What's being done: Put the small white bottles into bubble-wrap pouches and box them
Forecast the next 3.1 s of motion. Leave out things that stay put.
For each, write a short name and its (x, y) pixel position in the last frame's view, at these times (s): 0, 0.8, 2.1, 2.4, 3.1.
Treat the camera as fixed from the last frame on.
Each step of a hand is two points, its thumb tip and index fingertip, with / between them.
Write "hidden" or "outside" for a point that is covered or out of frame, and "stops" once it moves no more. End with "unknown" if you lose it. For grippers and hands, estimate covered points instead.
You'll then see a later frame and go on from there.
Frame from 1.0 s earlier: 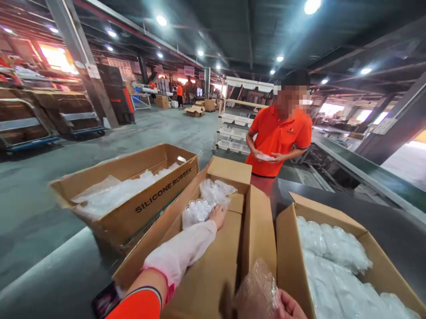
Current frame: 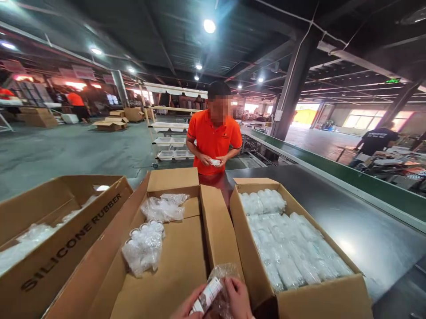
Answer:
bubble-wrap pouch: (225, 285) (217, 273) (190, 283) (205, 298) (199, 298)
small white bottle: (207, 296) (203, 278) (185, 294) (196, 303) outside
left hand: outside/(214, 291) (202, 297)/(203, 297) (185, 273)/(193, 280) (202, 301)/(203, 289) (161, 311)/(154, 263)
right hand: (225, 274)/(218, 284) (203, 318)/(196, 307) outside outside outside/(211, 316)

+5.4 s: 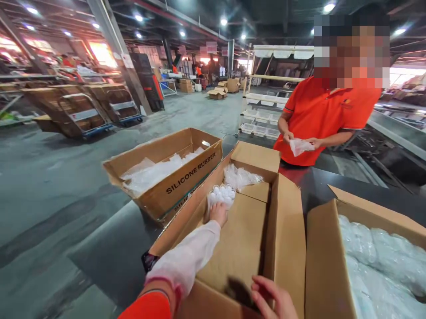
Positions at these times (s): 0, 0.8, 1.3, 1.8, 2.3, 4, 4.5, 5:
bubble-wrap pouch: (218, 200) (263, 281) (304, 302) outside (298, 302) outside (252, 315) outside
small white bottle: hidden (217, 216) (223, 225) (273, 318) outside outside outside outside
left hand: (230, 212)/(229, 208) (225, 251)/(229, 242) (223, 230)/(225, 224) outside/(277, 306) outside/(270, 312) outside/(264, 307) outside outside
right hand: (251, 290)/(247, 280) (287, 284)/(278, 277) (277, 296)/(273, 303) (296, 308)/(281, 300) outside/(261, 308) outside outside outside

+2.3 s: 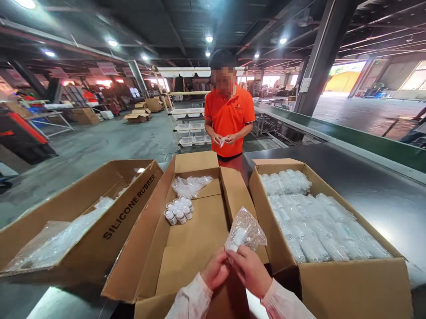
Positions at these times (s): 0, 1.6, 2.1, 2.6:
bubble-wrap pouch: (245, 232) (220, 279) (219, 259) (226, 275)
small white bottle: (238, 238) (218, 280) (221, 269) (227, 281)
left hand: (233, 253)/(232, 250) (212, 283)/(220, 245) (225, 273)/(230, 265) (223, 275)/(229, 265)
right hand: (236, 261)/(226, 253) (233, 278)/(231, 272) (239, 293)/(232, 272) (239, 295)/(233, 266)

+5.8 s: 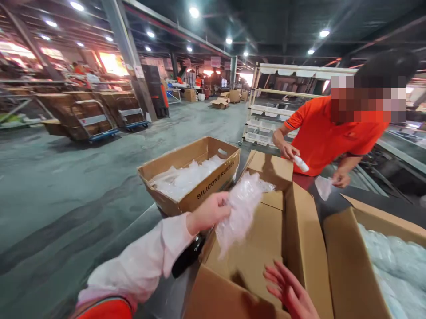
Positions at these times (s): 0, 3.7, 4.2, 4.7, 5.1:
bubble-wrap pouch: (238, 211) hidden (280, 272) (277, 280) outside
small white bottle: hidden hidden (278, 282) (270, 283) outside
bubble-wrap pouch: (241, 206) hidden hidden hidden (263, 254)
bubble-wrap pouch: (233, 222) hidden (245, 254) stops

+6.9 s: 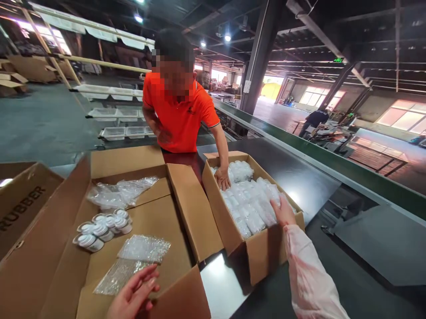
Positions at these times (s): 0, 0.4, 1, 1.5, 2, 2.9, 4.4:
bubble-wrap pouch: (144, 248) (144, 248) (160, 244) (150, 260) (175, 227) (168, 242) (147, 252)
small white bottle: hidden hidden hidden hidden hidden (151, 284) (136, 267)

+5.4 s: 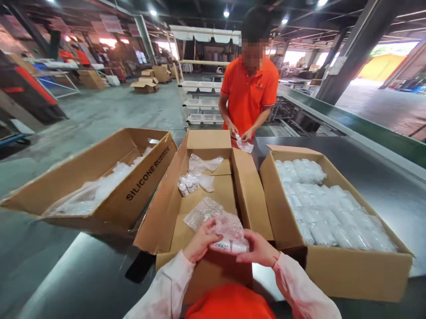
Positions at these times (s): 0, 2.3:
left hand: (222, 237)/(222, 217) (191, 197)/(186, 196)
right hand: (237, 256)/(233, 240) (217, 203)/(220, 206)

